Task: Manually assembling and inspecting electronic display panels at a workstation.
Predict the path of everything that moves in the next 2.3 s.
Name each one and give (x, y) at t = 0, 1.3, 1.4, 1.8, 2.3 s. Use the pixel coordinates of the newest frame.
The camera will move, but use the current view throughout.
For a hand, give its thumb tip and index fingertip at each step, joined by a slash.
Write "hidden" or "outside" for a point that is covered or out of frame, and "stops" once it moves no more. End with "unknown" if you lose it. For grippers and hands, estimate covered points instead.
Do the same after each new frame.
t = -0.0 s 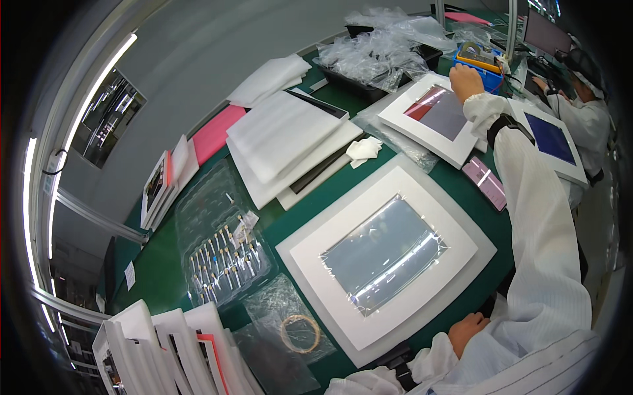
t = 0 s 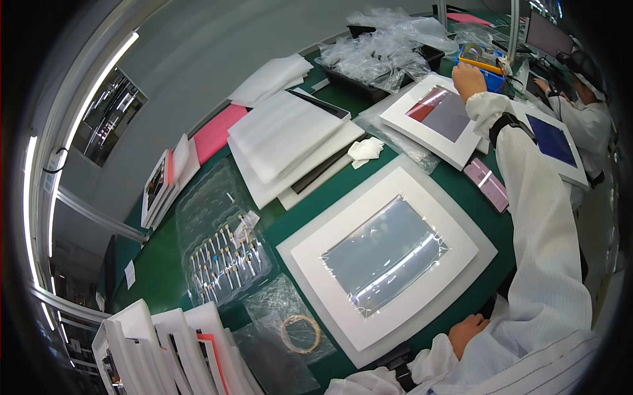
clear plastic protective film: hidden (281, 181) (259, 175) (318, 152) (362, 218)
right hand: (458, 76)/(458, 75) (268, 113)/(270, 131) (272, 114)/(259, 128) (368, 146)/(362, 147) (382, 169)/(387, 164)

